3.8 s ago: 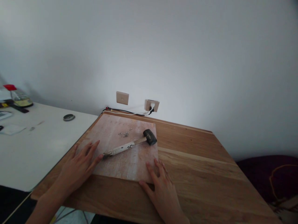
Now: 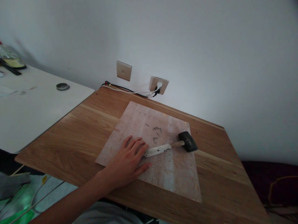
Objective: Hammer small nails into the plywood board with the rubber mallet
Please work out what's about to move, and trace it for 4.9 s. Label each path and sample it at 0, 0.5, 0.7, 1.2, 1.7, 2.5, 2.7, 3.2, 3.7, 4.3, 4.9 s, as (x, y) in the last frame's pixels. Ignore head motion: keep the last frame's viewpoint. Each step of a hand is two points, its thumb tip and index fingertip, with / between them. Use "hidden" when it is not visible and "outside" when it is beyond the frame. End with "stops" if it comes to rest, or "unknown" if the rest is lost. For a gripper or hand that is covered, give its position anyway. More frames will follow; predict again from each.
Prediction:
rubber mallet with white handle: (169, 146) (169, 146) (169, 146) (169, 146) (175, 148) (196, 151) (194, 152) (201, 152) (197, 151) (202, 149) (198, 150)
small nail: (147, 125) (147, 125) (147, 125) (147, 125) (147, 125) hidden hidden hidden (173, 119) (180, 123) (180, 124)
left hand: (149, 163)/(149, 149) (148, 163)/(149, 149) (148, 162)/(149, 149) (147, 158)/(150, 151) (159, 163)/(161, 158) (146, 122)/(142, 123) (147, 122)/(145, 123) (151, 122)/(151, 124) (172, 120)/(174, 121) (177, 124)/(181, 125) (177, 125)/(180, 126)

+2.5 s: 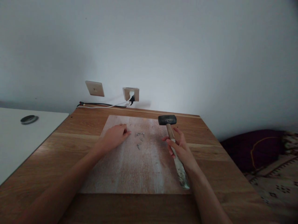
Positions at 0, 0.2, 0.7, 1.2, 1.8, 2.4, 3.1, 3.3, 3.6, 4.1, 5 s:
rubber mallet with white handle: (174, 147) (173, 148) (176, 148) (175, 147) (182, 143) (180, 145) (179, 144) (178, 145) stops
small nail: hidden hidden hidden (152, 123) (160, 124) (160, 125) (161, 126) (161, 126) (160, 127) hidden hidden
left hand: (128, 132)/(125, 134) (129, 132)/(128, 134) (132, 131)/(133, 133) (150, 124)/(152, 124) (158, 126)/(161, 126) (158, 127)/(161, 127) (159, 128)/(161, 123) (159, 128)/(162, 122) (158, 129)/(161, 122) (149, 130)/(151, 128) (150, 126)/(150, 129)
right hand: (166, 139)/(173, 130) (165, 139)/(166, 131) (171, 134)/(169, 135) (170, 135)/(169, 130) (174, 135)/(172, 133) (173, 137)/(170, 133) (173, 137)/(169, 133) (172, 137)/(168, 133) stops

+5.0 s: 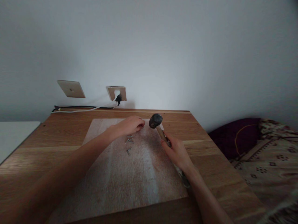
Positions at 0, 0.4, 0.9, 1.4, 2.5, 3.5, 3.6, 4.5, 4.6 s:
rubber mallet with white handle: (169, 146) (168, 146) (163, 146) (162, 148) (160, 146) (159, 146) (159, 146) (149, 145) (150, 145)
left hand: (140, 127)/(140, 130) (142, 127)/(147, 128) (142, 127)/(146, 122) (128, 139)/(129, 141) (136, 128)/(140, 124) (129, 125)/(133, 125) (129, 127)/(132, 126) (127, 138)/(126, 139) (130, 146)/(132, 148)
right hand: (162, 140)/(158, 135) (161, 139)/(156, 135) (155, 141)/(152, 132) (154, 141)/(151, 132) (152, 141)/(149, 131) (152, 139)/(151, 130) (151, 140)/(150, 130) (141, 140)/(139, 131) (141, 140)/(140, 131)

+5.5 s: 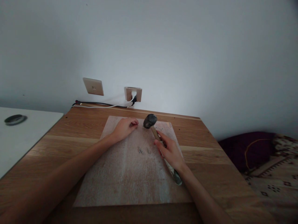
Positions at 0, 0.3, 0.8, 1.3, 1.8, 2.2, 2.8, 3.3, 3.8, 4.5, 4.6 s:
rubber mallet with white handle: (162, 146) (161, 146) (159, 145) (157, 145) (164, 143) (159, 145) (156, 145) (151, 144) (155, 144) (149, 141) (149, 141)
small nail: hidden hidden hidden hidden hidden (133, 121) (133, 125) (130, 125) stops
left hand: (136, 126)/(138, 126) (136, 126)/(138, 126) (135, 127)/(139, 124) (134, 128)/(137, 122) (155, 154)/(154, 159) (131, 123)/(134, 122) (131, 127)/(134, 127) (128, 128)/(129, 124) (141, 155)/(141, 156) (126, 126)/(129, 127) (126, 126)/(129, 127)
right hand: (156, 140)/(153, 132) (155, 140)/(151, 131) (152, 140)/(149, 130) (149, 140)/(147, 131) (158, 136)/(156, 127) (152, 138)/(150, 129) (148, 140)/(146, 131) (143, 140)/(140, 130) (148, 139)/(146, 130) (142, 136)/(140, 127) (142, 137)/(139, 127)

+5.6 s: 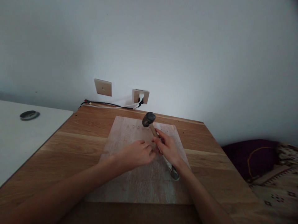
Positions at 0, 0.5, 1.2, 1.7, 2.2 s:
rubber mallet with white handle: (160, 144) (158, 142) (147, 142) (154, 155) (161, 165)
left hand: (150, 155)/(150, 155) (127, 123)/(129, 124) (128, 126)/(130, 120) (128, 127)/(128, 119) (117, 152)/(116, 145)
right hand: (154, 138)/(150, 130) (152, 137)/(148, 128) (140, 138)/(136, 129) (148, 145)/(144, 136) (158, 157)/(157, 157)

